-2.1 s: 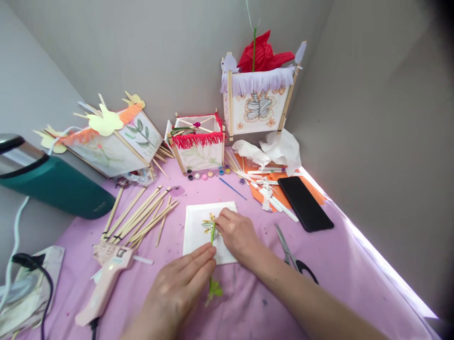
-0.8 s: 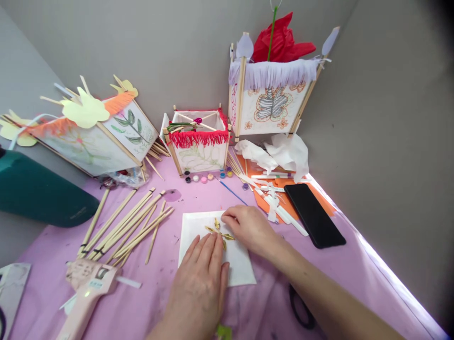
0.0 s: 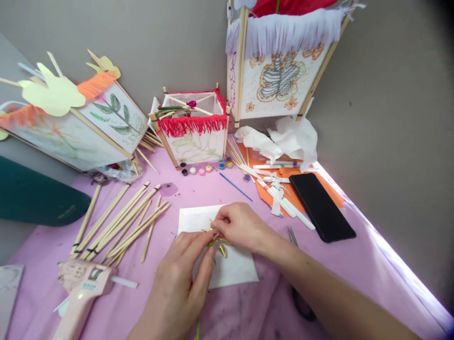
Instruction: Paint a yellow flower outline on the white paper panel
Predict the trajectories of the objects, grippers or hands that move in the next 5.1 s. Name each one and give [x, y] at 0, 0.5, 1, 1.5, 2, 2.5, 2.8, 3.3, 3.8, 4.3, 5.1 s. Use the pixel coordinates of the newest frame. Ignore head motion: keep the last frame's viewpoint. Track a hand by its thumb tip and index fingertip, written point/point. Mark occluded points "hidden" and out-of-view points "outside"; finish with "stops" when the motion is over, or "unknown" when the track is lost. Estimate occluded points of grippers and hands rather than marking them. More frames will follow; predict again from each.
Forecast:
flower sprig with green stem and yellow buds: [212, 246] [213, 250] [216, 243] [215, 239] [216, 310] [218, 312] [208, 256] [207, 263] [210, 254] [213, 249] [205, 257]
left hand: [209, 252]/[219, 234] [213, 256]/[218, 238] [213, 254]/[221, 236] [214, 248]/[220, 234] [219, 247]/[224, 237] [221, 247]/[225, 242] [216, 252]/[222, 232] [214, 235]/[222, 233] [210, 234]/[222, 229] [210, 230]/[221, 227] [210, 234]/[221, 230]
right hand: [216, 223]/[216, 231] [213, 220]/[213, 227] [213, 217]/[212, 224] [217, 215]/[215, 223] [216, 217]/[215, 222] [218, 215]/[217, 219] [219, 215]/[216, 218] [219, 216]/[215, 218] [227, 227]/[217, 224] [221, 224]/[212, 220] [239, 234]/[222, 228]

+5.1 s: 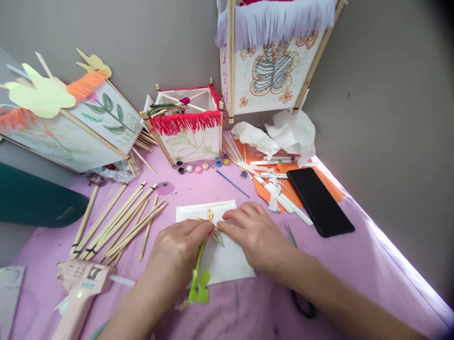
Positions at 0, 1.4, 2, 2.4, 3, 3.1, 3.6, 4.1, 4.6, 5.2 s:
flower sprig with green stem and yellow buds: [200, 255] [209, 225] [210, 216] [208, 216] [204, 227] [202, 235] [201, 243] [205, 242] [209, 241] [209, 240]
left hand: [205, 232]/[216, 227] [210, 216]/[208, 220] [212, 212]/[213, 215] [210, 211]/[210, 215] [209, 218]/[209, 221] [208, 221]/[209, 224] [212, 228]/[213, 231] [211, 225]/[215, 229] [205, 224]/[214, 225] [205, 224]/[215, 222]
right hand: [235, 231]/[218, 226] [207, 265]/[195, 240] [209, 264]/[197, 239] [211, 265]/[195, 239] [237, 246]/[218, 238] [237, 223]/[224, 216] [200, 219]/[207, 207] [199, 219]/[206, 208] [236, 182]/[239, 180] [233, 161]/[231, 162]

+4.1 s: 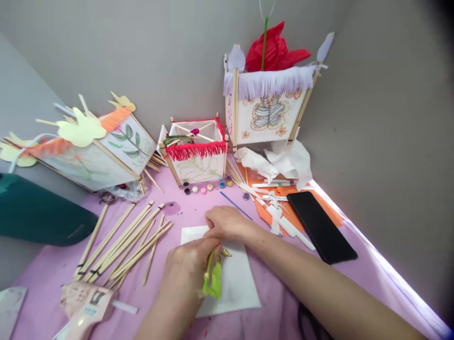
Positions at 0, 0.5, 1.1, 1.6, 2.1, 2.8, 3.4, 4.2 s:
flower sprig with green stem and yellow buds: [211, 265] [215, 264] [216, 264] [214, 264] [215, 264] [215, 264] [215, 263] [203, 280]
joined blue and yellow paint pots: [226, 184] [226, 184] [226, 184] [225, 184] [225, 186] [220, 205] [220, 205] [189, 218]
left hand: [216, 248]/[220, 252] [211, 247]/[220, 247] [211, 247]/[220, 245] [211, 248]/[222, 248] [210, 251]/[222, 247] [211, 249]/[221, 247] [217, 246]/[222, 236] [202, 227]/[203, 217]
right hand: [204, 241]/[211, 230] [240, 204]/[242, 202] [237, 184]/[234, 184] [229, 184]/[226, 182] [228, 189]/[229, 187] [226, 209]/[224, 202] [227, 207]/[222, 203] [205, 225]/[193, 218]

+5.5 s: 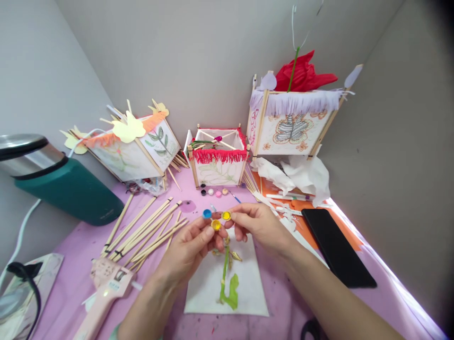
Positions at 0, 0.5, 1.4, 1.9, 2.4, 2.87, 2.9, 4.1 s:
flower sprig with green stem and yellow buds: [226, 270] [226, 270] [226, 270] [227, 272] [227, 259] [229, 235] [229, 235] [228, 230]
joined blue and yellow paint pots: [214, 219] [215, 221] [226, 206] stops
thin blue paintbrush: [238, 200] [238, 200] [243, 205] [265, 215] [268, 170] [244, 183] [244, 184] [240, 186]
left hand: [216, 228]/[225, 220] [219, 228]/[226, 220] [213, 244]/[218, 239] [218, 268]/[231, 243] [224, 267]/[231, 240] [226, 252]/[235, 241] [226, 253]/[236, 241] [221, 248]/[231, 243]
right hand: [229, 216]/[225, 221] [230, 214]/[227, 222] [251, 207]/[250, 209] [263, 210]/[251, 197] [256, 170]/[247, 179] [239, 183]/[236, 195] [238, 183]/[236, 195] [235, 188]/[234, 197]

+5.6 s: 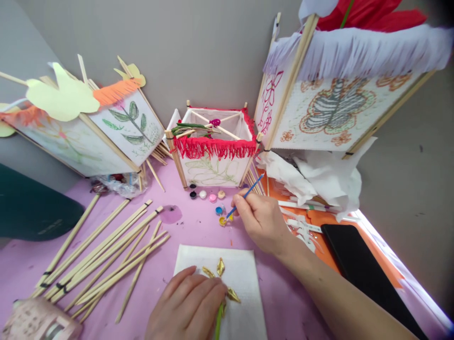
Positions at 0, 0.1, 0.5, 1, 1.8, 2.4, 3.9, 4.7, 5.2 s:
flower sprig with green stem and yellow buds: [221, 309] [219, 309] [219, 313] [219, 325] [219, 322] [217, 322] [211, 328] stops
thin blue paintbrush: [245, 196] [241, 197] [249, 192] [236, 199] [257, 194] [259, 228] [247, 238] [247, 236] [249, 234]
left hand: [212, 301]/[227, 288] [211, 299]/[227, 287] [212, 303]/[227, 292] [210, 304]/[229, 296] [209, 302]/[229, 294] [211, 306]/[227, 293] [205, 306]/[226, 299] stops
right hand: [235, 199]/[234, 213] [234, 199]/[236, 214] [237, 195]/[237, 209] [229, 201]/[236, 216] [244, 199]/[240, 212] [251, 227]/[246, 242] [240, 239]/[239, 257] [239, 238]/[239, 255] [240, 237]/[238, 251]

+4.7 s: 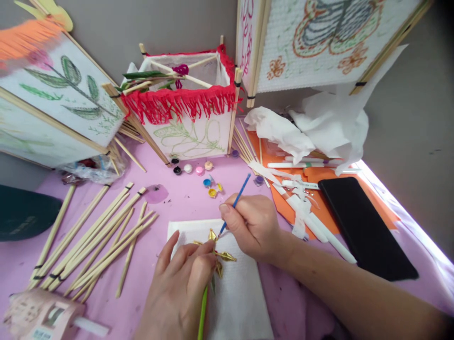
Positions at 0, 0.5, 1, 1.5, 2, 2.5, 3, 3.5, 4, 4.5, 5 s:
thin blue paintbrush: [234, 205] [235, 202] [235, 203] [236, 202] [236, 204] [236, 204] [239, 203] [246, 190] [245, 202] [235, 209] [229, 213]
left hand: [200, 277]/[219, 270] [204, 278]/[219, 269] [200, 276]/[219, 268] [206, 273]/[219, 264] [209, 276]/[220, 261] [208, 271]/[222, 255] [207, 271]/[222, 253] [203, 271]/[222, 253] [205, 270]/[223, 250] [207, 272]/[222, 255] [205, 272]/[220, 262]
right hand: [224, 209]/[227, 225] [224, 207]/[226, 221] [224, 206]/[227, 222] [224, 206]/[226, 222] [223, 207]/[220, 220] [222, 208]/[218, 221] [227, 205]/[225, 221] [230, 191]/[221, 194] [229, 205]/[221, 215] [219, 216]/[216, 225] [214, 220]/[214, 229]

